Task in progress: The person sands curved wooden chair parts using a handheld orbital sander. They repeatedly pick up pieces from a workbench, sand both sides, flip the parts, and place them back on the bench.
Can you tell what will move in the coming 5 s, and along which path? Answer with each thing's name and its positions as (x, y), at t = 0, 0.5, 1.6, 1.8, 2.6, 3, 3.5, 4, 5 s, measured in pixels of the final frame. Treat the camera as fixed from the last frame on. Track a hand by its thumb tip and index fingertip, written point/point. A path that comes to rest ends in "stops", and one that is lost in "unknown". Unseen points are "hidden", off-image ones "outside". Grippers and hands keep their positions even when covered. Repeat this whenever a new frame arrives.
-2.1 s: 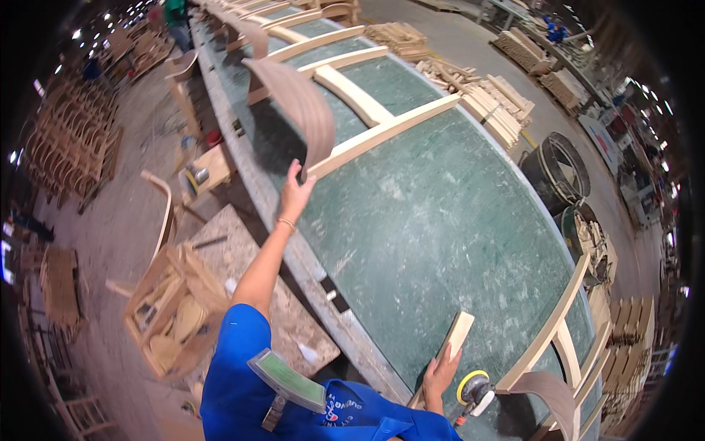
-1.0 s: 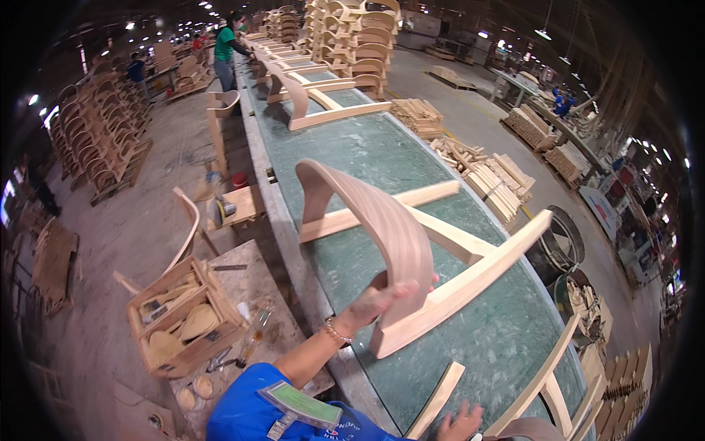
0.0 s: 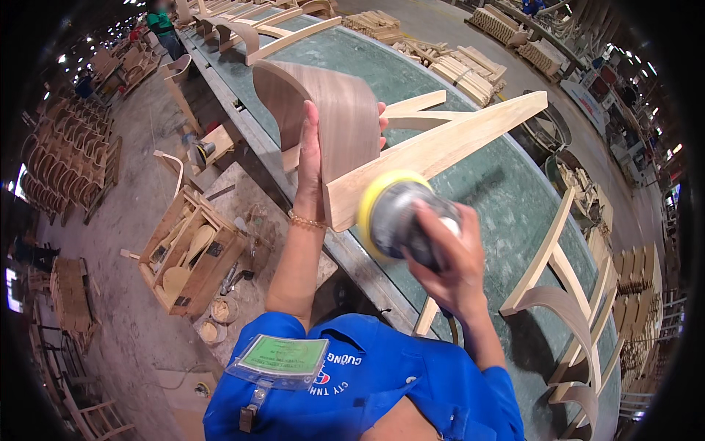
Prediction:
wooden chair back frame with curved backrest: (369, 138) (373, 140) (374, 139) (377, 141) (380, 135) (378, 138) (406, 138) (437, 176) (379, 72)
orbital sander with yellow pad: (405, 218) (377, 243) (386, 231) (380, 232) (400, 190) (468, 222) (423, 267) (429, 268) (423, 269)
left hand: (304, 102)/(368, 99) (312, 120)/(380, 118) (306, 107)/(374, 107) (306, 106)/(369, 105) (306, 104)/(369, 104) (304, 110)/(371, 108) (357, 120)/(412, 120) (343, 134)/(328, 123) (346, 97)/(360, 69)
right hand: (415, 255)/(418, 205) (392, 295)/(363, 242) (401, 288)/(375, 241) (402, 284)/(375, 238) (416, 240)/(405, 185) (470, 235)/(499, 197) (427, 256)/(443, 227) (492, 282)/(468, 273) (418, 279)/(442, 253)

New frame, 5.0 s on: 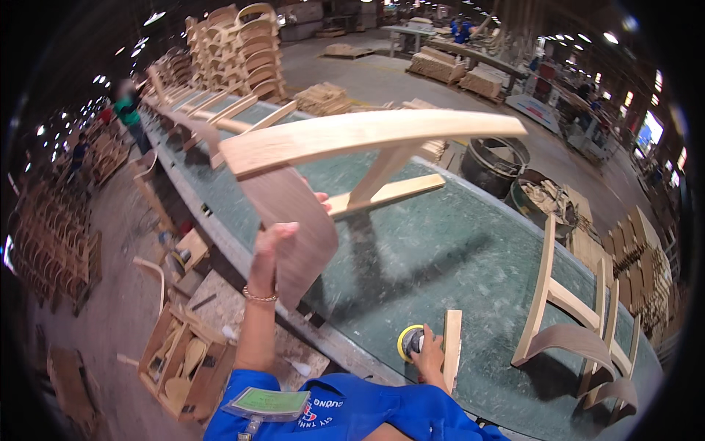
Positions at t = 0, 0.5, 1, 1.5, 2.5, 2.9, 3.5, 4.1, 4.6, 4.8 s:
wooden chair back frame with curved backrest: (325, 187) (325, 234) (320, 234) (321, 234) (322, 220) (324, 225) (328, 231) (330, 235) (340, 236) (339, 231)
orbital sander with yellow pad: (414, 344) (390, 219) (274, 167) (263, 152) (348, 162) (281, 162) (305, 178) (260, 164) (331, 192) (359, 191)
left hand: (296, 225)/(307, 185) (329, 271)/(330, 237) (330, 263)/(332, 236) (331, 258)/(332, 232) (325, 242)/(326, 220) (328, 242)/(328, 221) (332, 249)/(333, 230) (336, 253)/(335, 232) stops
right hand: (412, 353)/(429, 324) (409, 242)/(404, 192) (286, 189)/(248, 145) (268, 173)/(237, 130) (363, 177)/(340, 130) (294, 187)/(254, 151) (315, 184)/(287, 141) (263, 176)/(228, 136) (348, 203)/(311, 153) (367, 202)/(337, 154)

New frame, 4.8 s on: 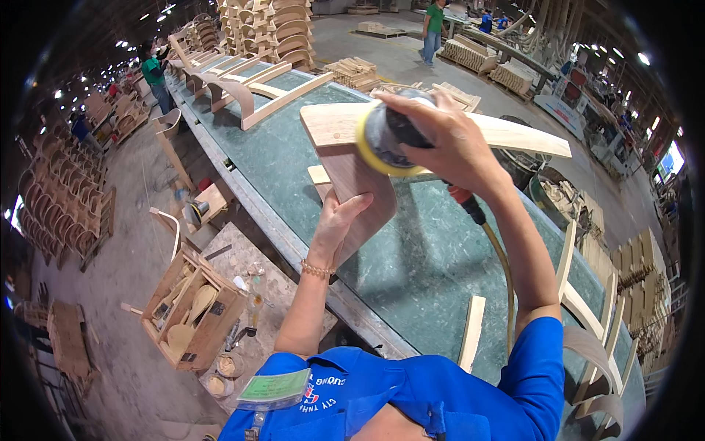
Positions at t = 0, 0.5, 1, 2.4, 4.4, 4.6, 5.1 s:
wooden chair back frame with curved backrest: (369, 176) (366, 168) (366, 172) (390, 174) outside outside (399, 414)
orbital sander with yellow pad: (397, 132) (434, 132) (320, 95) (493, 217) (481, 312) stops
left hand: (369, 194)/(365, 173) (369, 192)/(369, 174) (373, 199)/(375, 182) (372, 194)/(384, 155) unknown
right hand: (402, 146)/(380, 97) (442, 143)/(424, 94) (320, 102)/(295, 60) (495, 230)/(519, 188) outside outside outside

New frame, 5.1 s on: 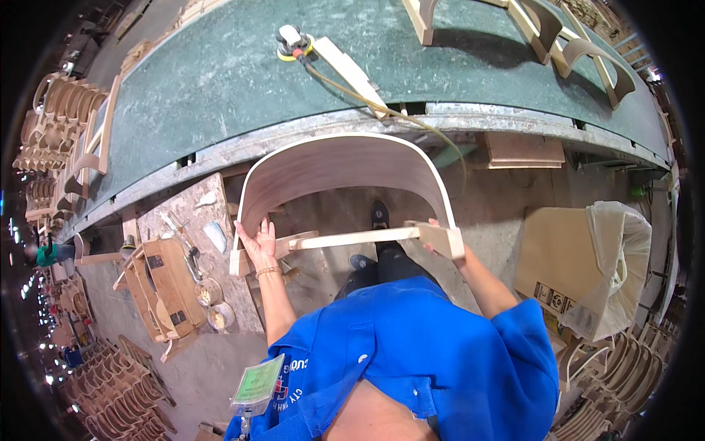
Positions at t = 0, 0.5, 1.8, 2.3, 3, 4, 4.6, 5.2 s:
wooden chair back frame with curved backrest: (347, 187) (346, 194) (333, 198) (318, 199) (317, 190) (347, 195) (342, 201) (347, 194)
orbital sander with yellow pad: (293, 43) (293, 43) (293, 43) (294, 48) (220, 230) (283, 198) (356, 204) (455, 130)
left hand: (229, 218)/(241, 211) (249, 224)/(264, 224) (249, 256)/(250, 253) (245, 247)/(253, 248) (268, 257)/(255, 250) (267, 269)/(261, 266) (269, 268)/(257, 260) (240, 263)/(253, 264)
right hand: (428, 222)/(414, 228) (442, 210)/(428, 225) (337, 66)/(347, 52) (298, 42)/(301, 23) (250, 229)/(227, 218) (284, 218)/(255, 193) (380, 217)/(383, 184) (491, 134)/(526, 110)

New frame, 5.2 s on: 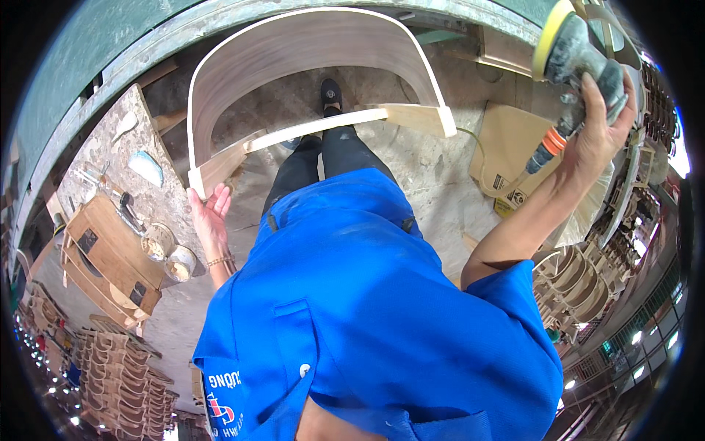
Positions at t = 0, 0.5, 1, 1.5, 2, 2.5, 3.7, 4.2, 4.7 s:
wooden chair back frame with curved backrest: (314, 72) (299, 78) (287, 71) (281, 67) (278, 66) (284, 67) (290, 66) (285, 68) (297, 73)
orbital sander with yellow pad: (578, 57) (398, 5) (189, 137) (180, 145) (181, 150) (183, 147) (182, 145) (167, 122) (187, 135)
left hand: (189, 194)/(203, 186) (202, 201)/(204, 185) (230, 188)/(206, 183) (235, 175)/(214, 171) (235, 175)/(212, 172) (235, 176)/(211, 173) (237, 177)/(213, 173) (233, 180)/(212, 176) (233, 181)/(221, 182)
right hand: (584, 67)/(614, 64) outside (199, 142)/(163, 131) (195, 149)/(158, 142) (194, 153)/(156, 145) (197, 152)/(157, 147) (192, 150)/(152, 146) (183, 133)/(144, 124) (208, 148)/(169, 134)

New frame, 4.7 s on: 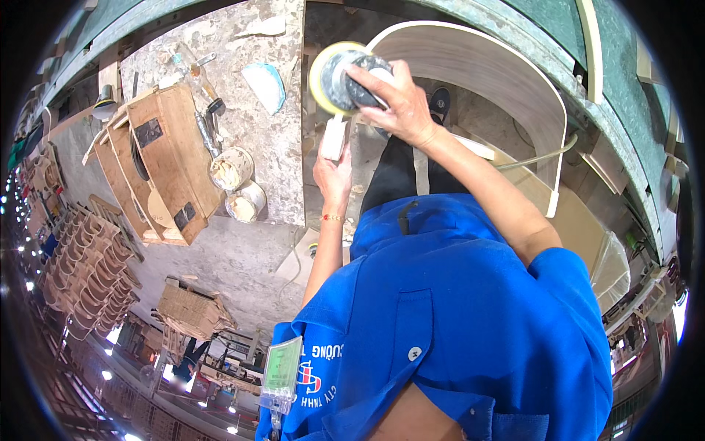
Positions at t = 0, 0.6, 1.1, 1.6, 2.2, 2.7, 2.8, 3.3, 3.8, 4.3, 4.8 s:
wooden chair back frame with curved backrest: (463, 88) (453, 109) (460, 85) (466, 92) (461, 93) (452, 97) (453, 93) (457, 93) (472, 80) (462, 81) (484, 92)
orbital sander with yellow pad: (349, 79) (340, 80) (327, 105) (330, 70) (498, 176) (566, 169) (568, 162) (557, 250) (399, 95) (329, 93) (401, 106)
left hand: (346, 145)/(330, 137) (346, 142)/(330, 138) (347, 141)/(333, 140) (343, 142)/(328, 138) (317, 124)/(314, 117) (309, 121)/(305, 117) (309, 122)/(303, 118) (311, 120)/(304, 116) (343, 144)/(322, 118) (346, 143)/(325, 119) (334, 143)/(322, 113)
right hand: (362, 107)/(343, 69) (331, 89)/(314, 75) (344, 112)/(300, 85) (329, 91)/(296, 63) (489, 202)/(503, 156) (560, 186)/(578, 161) (561, 177)/(578, 152) (552, 260)/(572, 232) (422, 118)/(398, 73) (343, 103)/(306, 73) (403, 119)/(371, 65)

